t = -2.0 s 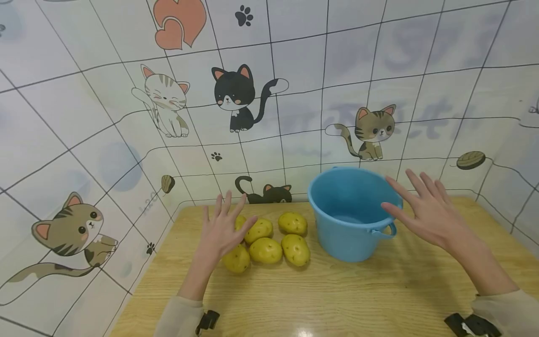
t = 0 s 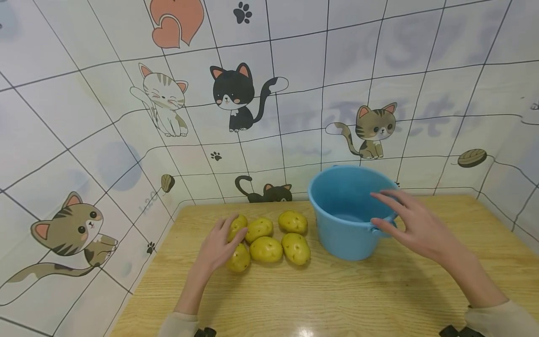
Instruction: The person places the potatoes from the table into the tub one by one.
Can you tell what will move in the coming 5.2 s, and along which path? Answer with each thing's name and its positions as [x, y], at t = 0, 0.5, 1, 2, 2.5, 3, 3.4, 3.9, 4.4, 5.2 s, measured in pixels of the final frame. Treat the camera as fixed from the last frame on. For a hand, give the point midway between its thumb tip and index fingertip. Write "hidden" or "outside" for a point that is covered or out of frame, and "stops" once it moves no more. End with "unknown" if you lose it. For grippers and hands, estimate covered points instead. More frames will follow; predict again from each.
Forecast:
yellow potato: [239, 259] [239, 259] [239, 259] [238, 256] [238, 252] [238, 233] [240, 226] [248, 217] [268, 208] [295, 194]
left hand: [246, 222] [245, 232] [247, 242] [245, 253] [243, 249] [244, 233] [245, 226] [253, 217] [271, 209] [301, 194]
right hand: [376, 210] [374, 216] [372, 225] [374, 232] stops

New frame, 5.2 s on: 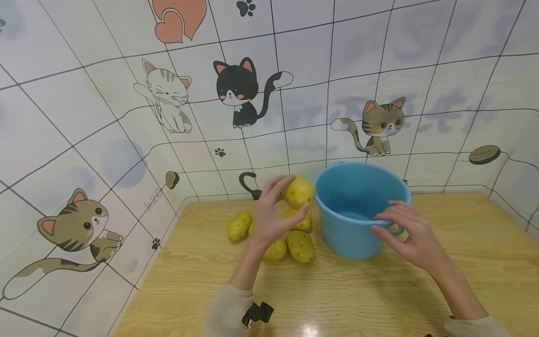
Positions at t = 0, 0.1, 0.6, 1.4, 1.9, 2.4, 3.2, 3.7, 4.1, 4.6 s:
yellow potato: [298, 193] [304, 190] [333, 189] [345, 212] stops
left hand: [306, 192] [310, 190] [341, 188] [345, 191] [331, 192] [322, 203] [296, 217] [284, 231] [280, 240] [277, 246]

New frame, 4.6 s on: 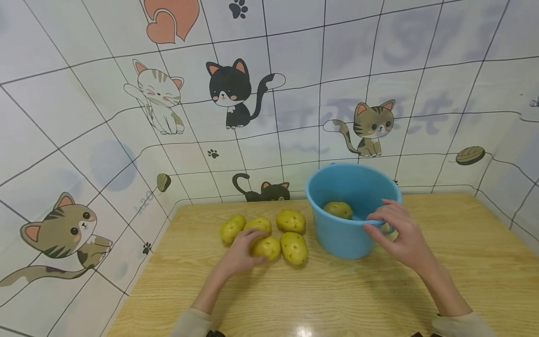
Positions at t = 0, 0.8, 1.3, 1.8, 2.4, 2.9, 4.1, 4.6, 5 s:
yellow potato: [266, 248] [265, 247] [264, 235] [269, 217] [287, 200] [305, 189] [353, 213] hidden hidden
left hand: [271, 248] [268, 248] [267, 237] [272, 219] [291, 201] [307, 190] [331, 189] [324, 193] [316, 196]

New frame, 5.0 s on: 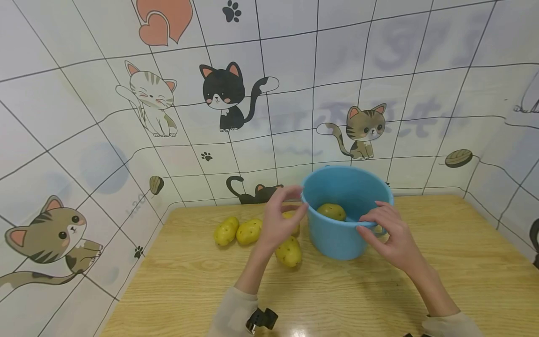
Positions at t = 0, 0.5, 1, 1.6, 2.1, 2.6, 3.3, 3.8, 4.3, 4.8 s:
yellow potato: [288, 252] [288, 252] [288, 252] [288, 252] [288, 252] [289, 251] [291, 253] [292, 253] [291, 240] [289, 221]
left hand: [310, 198] [302, 204] [297, 215] [296, 228] [296, 239] [295, 246] [292, 253] [294, 252] [292, 241] [289, 223]

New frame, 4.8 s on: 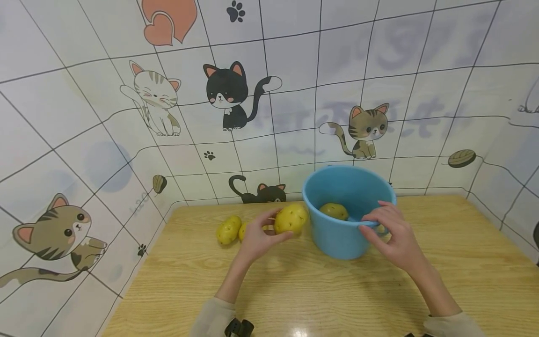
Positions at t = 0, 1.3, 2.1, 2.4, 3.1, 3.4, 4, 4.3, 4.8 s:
yellow potato: [291, 220] [303, 193] [325, 187] hidden hidden hidden hidden hidden hidden
left hand: [292, 222] [302, 196] [324, 189] [324, 191] [319, 199] [311, 201] [291, 206] [280, 206] [266, 204]

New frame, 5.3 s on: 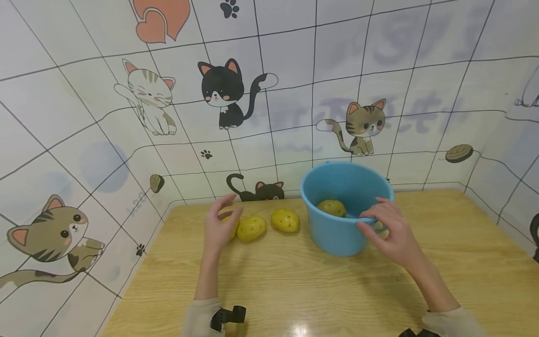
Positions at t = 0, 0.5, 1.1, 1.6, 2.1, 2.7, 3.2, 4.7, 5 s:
yellow potato: [227, 226] [227, 226] [227, 226] [227, 227] [227, 228] [221, 217] [230, 207] [282, 184] [296, 184]
left hand: [242, 202] [230, 210] [229, 222] [228, 226] [226, 226] [222, 215] [230, 206] [282, 185] [295, 184]

